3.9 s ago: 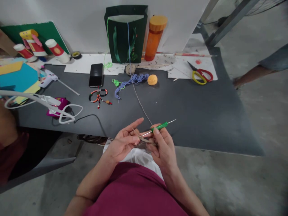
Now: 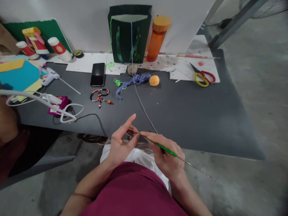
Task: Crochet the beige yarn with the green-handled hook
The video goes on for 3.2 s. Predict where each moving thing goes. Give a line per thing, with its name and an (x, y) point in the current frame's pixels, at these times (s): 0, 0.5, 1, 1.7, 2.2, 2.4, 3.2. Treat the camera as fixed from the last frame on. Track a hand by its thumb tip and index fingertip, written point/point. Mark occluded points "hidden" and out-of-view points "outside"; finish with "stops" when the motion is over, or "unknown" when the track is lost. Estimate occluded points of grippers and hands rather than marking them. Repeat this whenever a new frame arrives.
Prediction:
green-handled crochet hook: (167, 151) (175, 135) (171, 130) (168, 128) (167, 129) (167, 129) (174, 137)
beige yarn crochet piece: (141, 139) (147, 138) (147, 139) (147, 139) (147, 139) stops
left hand: (140, 133)/(135, 114) (143, 136)/(139, 116) (144, 137)/(139, 115) (144, 138)/(139, 116) (144, 139)/(140, 116) (145, 139)/(140, 116) (143, 138)/(138, 116)
right hand: (149, 141)/(144, 140) (159, 133)/(159, 134) (160, 130)/(160, 133) (159, 128)/(158, 130) (159, 129)/(158, 131) (159, 129)/(158, 131) (159, 136)/(158, 136)

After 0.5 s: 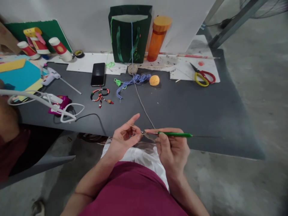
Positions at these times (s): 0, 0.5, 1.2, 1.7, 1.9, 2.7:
green-handled crochet hook: (175, 134) (170, 129) (167, 128) (167, 128) (167, 128) (173, 136)

